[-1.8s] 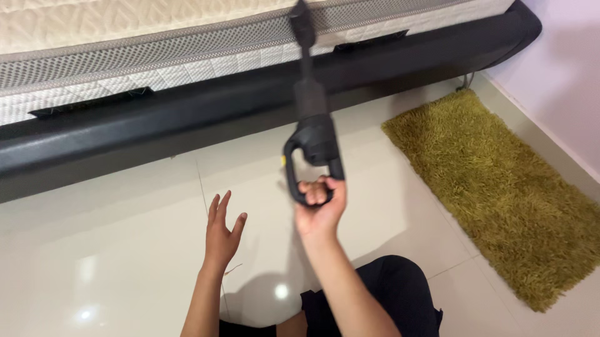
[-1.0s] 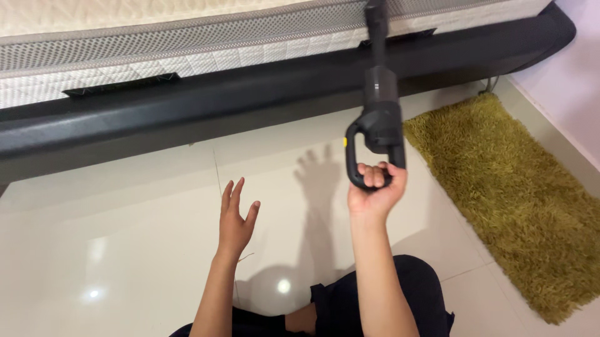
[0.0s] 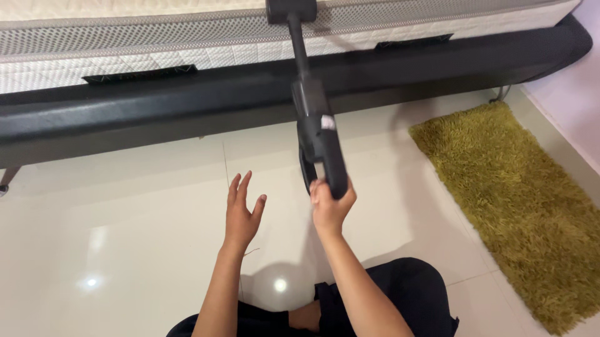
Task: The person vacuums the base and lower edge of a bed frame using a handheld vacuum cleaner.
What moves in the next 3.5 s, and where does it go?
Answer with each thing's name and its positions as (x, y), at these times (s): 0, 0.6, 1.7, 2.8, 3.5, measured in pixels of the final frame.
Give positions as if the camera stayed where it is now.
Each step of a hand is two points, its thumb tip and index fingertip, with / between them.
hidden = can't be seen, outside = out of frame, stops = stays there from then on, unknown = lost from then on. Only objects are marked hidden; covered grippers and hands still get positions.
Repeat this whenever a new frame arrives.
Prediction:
black handheld vacuum cleaner: (314, 112) (305, 90) (231, 98) (138, 93) (99, 92)
left hand: (264, 196)/(249, 173) (263, 196)/(248, 172) (240, 186)/(220, 164) (201, 179)/(192, 166) (181, 180)/(173, 167)
right hand: (319, 183)/(324, 176) (320, 164)/(325, 155) (259, 167)/(262, 165) (191, 145)/(192, 133) (155, 142)/(162, 135)

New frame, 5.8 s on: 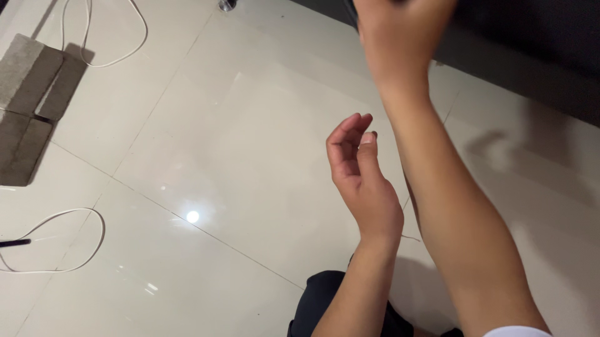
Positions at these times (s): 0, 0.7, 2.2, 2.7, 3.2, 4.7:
black handheld vacuum cleaner: (351, 9) outside outside outside outside outside
left hand: (368, 137)/(359, 117) (382, 140)/(375, 120) (410, 155)/(408, 138) (513, 218)/(514, 197) outside outside
right hand: outside (369, 9)/(373, 5) outside (596, 305)/(599, 306) outside outside

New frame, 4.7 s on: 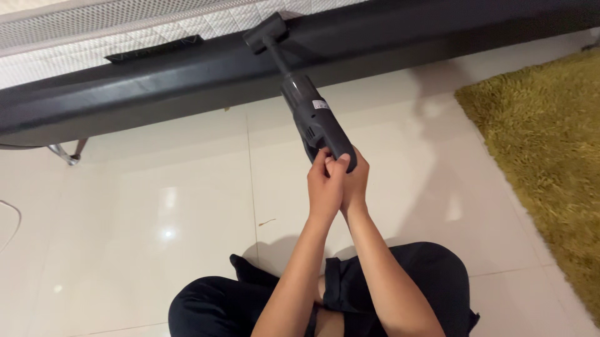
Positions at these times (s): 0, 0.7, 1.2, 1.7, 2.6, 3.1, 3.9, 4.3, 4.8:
black handheld vacuum cleaner: (310, 106) (303, 114) (357, 110) (320, 118) (300, 115) (338, 137) (308, 156) (292, 195) (259, 140)
left hand: (346, 156)/(342, 148) (287, 104)/(299, 111) (335, 61)/(342, 68) (310, 65)/(314, 77) (264, 143)/(275, 142) (275, 186)/(277, 201) (270, 188)/(276, 200) (272, 187)/(276, 190) (268, 180)/(265, 179)
right hand: (330, 156)/(332, 150) (326, 166)/(328, 162) (371, 172)/(374, 169) (328, 181)/(342, 173) (306, 178)/(322, 158) (336, 199)/(349, 194) (312, 215)/(322, 211) (301, 239)/(310, 233) (262, 174)/(272, 169)

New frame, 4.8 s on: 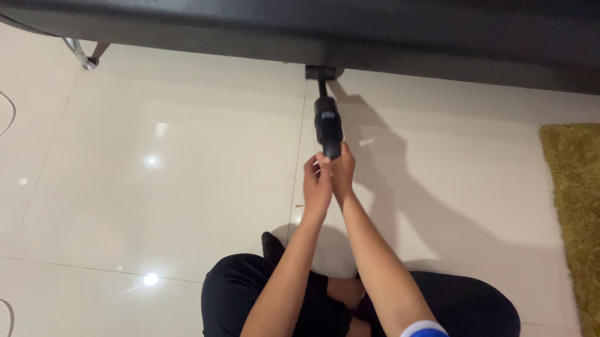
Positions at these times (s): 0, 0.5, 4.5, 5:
black handheld vacuum cleaner: (327, 114) (325, 135) (168, 77) (151, 112)
left hand: (326, 161)/(318, 158) (334, 163)/(334, 167) (174, 99)/(174, 106) (160, 140)/(157, 147)
right hand: (320, 152)/(329, 149) (322, 173)/(331, 166) unknown

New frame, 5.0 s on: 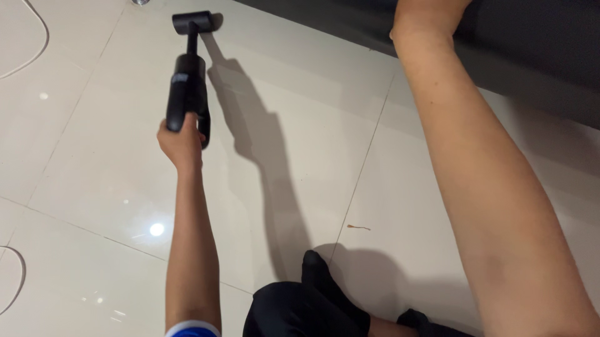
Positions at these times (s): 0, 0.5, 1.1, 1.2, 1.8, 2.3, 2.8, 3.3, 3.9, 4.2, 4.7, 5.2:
black handheld vacuum cleaner: (187, 80) (199, 61) (215, 38) (222, 48) (268, 69) (298, 106) (332, 83) (372, 112) (374, 126) (362, 111) (367, 119) (380, 129)
left hand: (191, 114)/(188, 121) (207, 89)/(203, 99) (222, 66)/(219, 73) (229, 77)/(226, 86) (268, 101)/(262, 109) (293, 146)/(285, 154) (332, 120)/(324, 129) (369, 150)/(357, 155) (366, 158)/(350, 164) (355, 141)/(340, 149) (368, 149)/(353, 156) (371, 150)/(379, 163)

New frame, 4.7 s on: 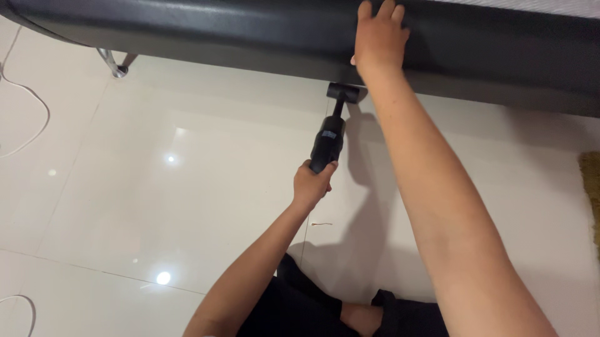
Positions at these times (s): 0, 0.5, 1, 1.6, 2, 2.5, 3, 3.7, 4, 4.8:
black handheld vacuum cleaner: (329, 136) (342, 142) (353, 112) (367, 107) (399, 153) (425, 130) (456, 117) (476, 128) (489, 117) (517, 117)
left hand: (335, 162)/(325, 171) (338, 162)/(350, 172) (338, 186)/(320, 163) (340, 215)/(325, 174) stops
right hand: (352, 58)/(369, 4) (333, 188)/(352, 175) (348, 151)/(369, 133) (362, 147)/(372, 122) (392, 195)/(407, 174) (417, 169)/(434, 147) (445, 150)/(465, 128) (461, 162)/(485, 141) (478, 154)/(499, 129) (509, 153)/(531, 128)

